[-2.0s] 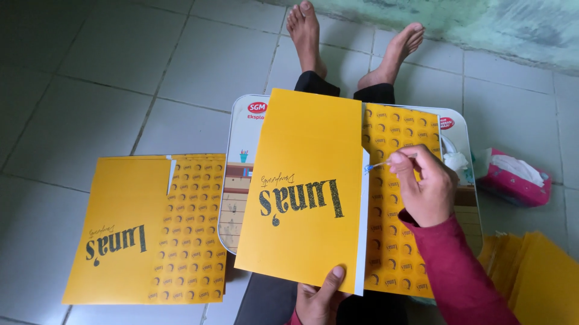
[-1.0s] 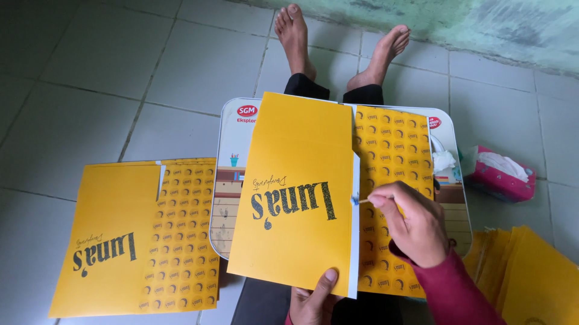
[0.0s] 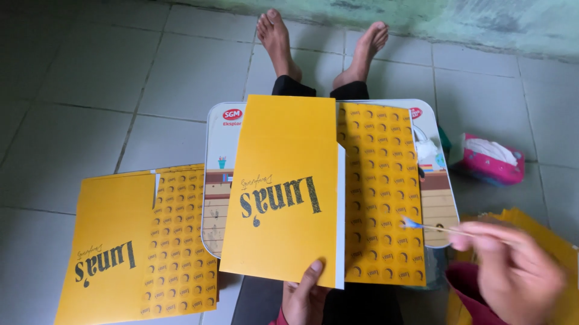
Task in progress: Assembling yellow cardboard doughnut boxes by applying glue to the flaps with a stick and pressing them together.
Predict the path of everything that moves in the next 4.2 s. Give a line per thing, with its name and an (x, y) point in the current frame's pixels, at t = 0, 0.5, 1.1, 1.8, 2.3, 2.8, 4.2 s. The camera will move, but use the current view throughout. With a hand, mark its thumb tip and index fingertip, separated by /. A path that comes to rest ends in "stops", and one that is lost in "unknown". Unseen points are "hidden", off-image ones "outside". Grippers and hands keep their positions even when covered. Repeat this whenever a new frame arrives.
blue-tipped glue stick: (443, 230) (445, 262) (445, 258) (490, 281) (389, 277) (371, 222) (365, 239)
left hand: (316, 267)/(315, 249) (305, 264)/(307, 246) (305, 264)/(305, 252) (304, 264)/(307, 248) (328, 276)/(326, 255) (331, 280)/(332, 262) (328, 279)/(328, 265)
right hand: (482, 238)/(476, 229) (442, 272)/(445, 266) (436, 265)/(434, 261) (524, 284)/(515, 283) (398, 280)/(403, 276) (376, 221)/(383, 221) (364, 235)/(370, 235)

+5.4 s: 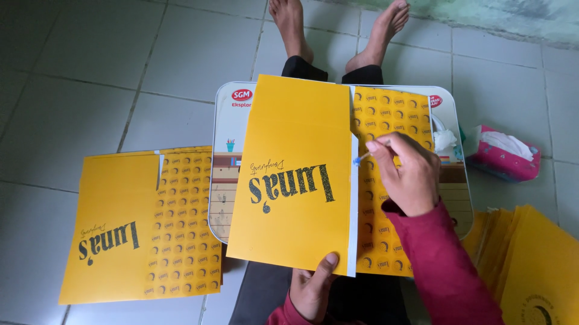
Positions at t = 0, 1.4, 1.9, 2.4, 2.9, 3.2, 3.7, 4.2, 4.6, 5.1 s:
yellow Luna's cardboard doughnut box: (335, 177) (331, 171) (332, 169) (331, 169) (336, 174) (332, 163) (335, 161) (335, 164) (333, 160) (337, 164)
blue-tipped glue stick: (373, 151) (366, 226) (366, 272) (365, 256) (481, 297) (501, 277) (425, 249) (446, 246) (444, 246) (385, 290)
left hand: (330, 260)/(328, 240) (329, 254)/(327, 234) (330, 251)/(333, 240) (331, 252)/(334, 240) (328, 275)/(331, 241) (312, 251)/(316, 237) (310, 247)/(314, 235) (311, 247)/(314, 234) (315, 247)/(319, 234) (329, 247)/(332, 245)
right hand: (371, 142)/(378, 148) (366, 225)/(370, 225) (369, 273)/(376, 272) (367, 259)/(372, 262) (524, 319)/(520, 303) (526, 285)/(523, 285) (423, 252)/(426, 246) (450, 251)/(442, 250) (454, 255)/(445, 255) (401, 306)/(404, 309)

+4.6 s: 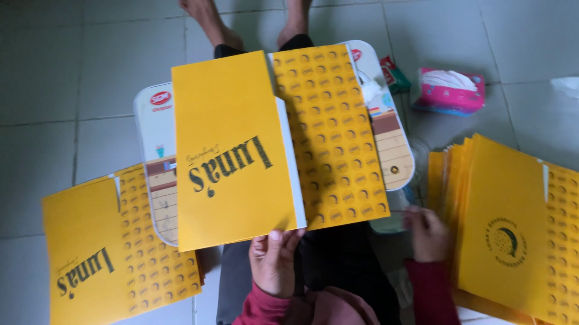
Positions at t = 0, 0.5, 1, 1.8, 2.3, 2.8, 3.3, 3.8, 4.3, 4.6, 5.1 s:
yellow Luna's cardboard doughnut box: (276, 144) (281, 147) (276, 146) (274, 147) (276, 148) (273, 147) (276, 150) (275, 147) (288, 150) (288, 147) (297, 141)
blue-tipped glue stick: (407, 203) (347, 259) (330, 250) (327, 248) (329, 238) (331, 252) (319, 216) (466, 189) (430, 185) hidden hidden
left hand: (274, 233)/(276, 220) (290, 230)/(293, 228) (289, 231)/(292, 230) (289, 231)/(293, 228) (291, 232)/(294, 228) (291, 233)/(293, 226) (293, 235)/(295, 225) (284, 238)/(283, 223) (285, 237)/(281, 218) (286, 236)/(280, 217) (291, 234)/(286, 213)
right hand: (417, 210)/(410, 211) (365, 271)/(365, 273) (337, 266)/(340, 260) (334, 267)/(336, 260) (338, 259)/(341, 254) (342, 270)/(343, 266) (324, 222)/(326, 217) (493, 204)/(489, 199) (432, 188)/(436, 183) (426, 185)/(426, 176) (437, 208)/(437, 204)

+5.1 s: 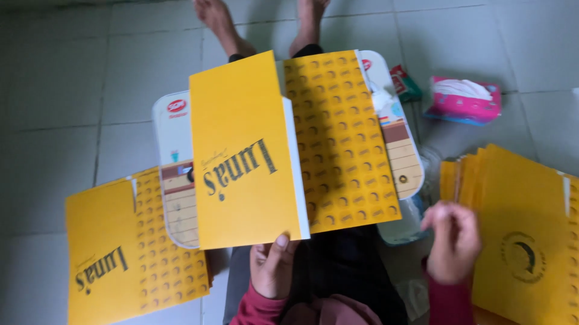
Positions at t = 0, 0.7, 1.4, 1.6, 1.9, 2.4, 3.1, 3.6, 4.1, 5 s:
yellow Luna's cardboard doughnut box: (289, 148) (281, 147) (284, 144) (283, 145) (285, 146) (284, 146) (277, 150) stops
left hand: (283, 240)/(278, 219) (282, 240)/(279, 218) (284, 238)/(282, 223) (287, 237)/(285, 223) (289, 238)/(289, 224) (291, 239)/(289, 224) (292, 239)/(291, 227) (294, 238)/(293, 230) (293, 236)/(295, 228) (284, 243)/(288, 230)
right hand: (432, 214)/(432, 211) (339, 231)/(336, 211) (355, 232)/(359, 204) (351, 235)/(358, 204) (345, 236)/(358, 200) (341, 233)/(353, 199) (317, 237)/(312, 233) (320, 235)/(326, 215) (307, 230)/(304, 227) (305, 227)/(303, 226)

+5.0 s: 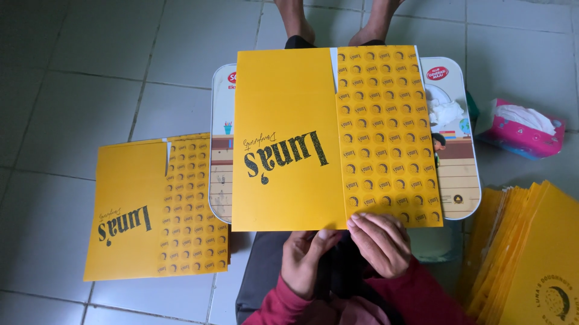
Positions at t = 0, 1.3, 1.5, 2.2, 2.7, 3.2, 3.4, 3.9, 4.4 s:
crumpled white tissue wad: (445, 112) (445, 112) (445, 112) (445, 112) (445, 112) (445, 112) (445, 112) (378, 138) (331, 104)
left hand: (324, 235)/(329, 222) (340, 194)/(337, 159) (341, 194)/(338, 157) (341, 194)/(340, 161) (341, 193)/(339, 162) (343, 186)/(340, 157) (341, 189)/(341, 160) stops
right hand: (349, 223)/(349, 222) (350, 226)/(347, 219) (350, 227)/(345, 218) (352, 228)/(343, 215) (352, 228)/(343, 214) (379, 202)/(376, 184) (432, 132)/(446, 110) (391, 150)/(390, 133) (347, 109)/(331, 107)

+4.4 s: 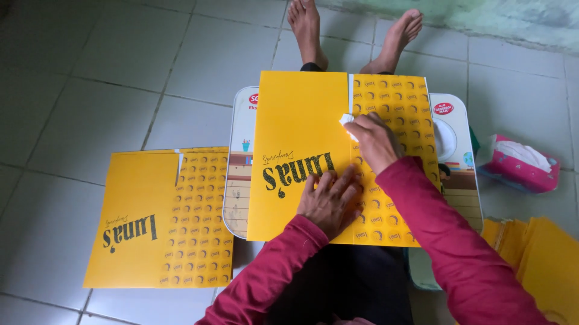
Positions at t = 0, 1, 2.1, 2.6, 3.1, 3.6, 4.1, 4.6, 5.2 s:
crumpled white tissue wad: (349, 125) (350, 148) (352, 123) (352, 160) (353, 147) (351, 117) (350, 137) (355, 162) (359, 195)
left hand: (356, 210)/(355, 182) (354, 207)/(352, 182) (355, 205)/(352, 174) (356, 205)/(352, 174) (357, 205)/(353, 172) (358, 203)/(354, 170) (356, 204)/(353, 170) (358, 206)/(343, 161) (346, 187)/(349, 160)
right hand: (361, 129)/(346, 126) (356, 148)/(346, 152) (363, 127)/(348, 126) (363, 163)/(349, 162) (362, 153)/(350, 153) (365, 125)/(349, 120) (361, 151)/(348, 144) (366, 165)/(349, 162) (367, 203)/(351, 196)

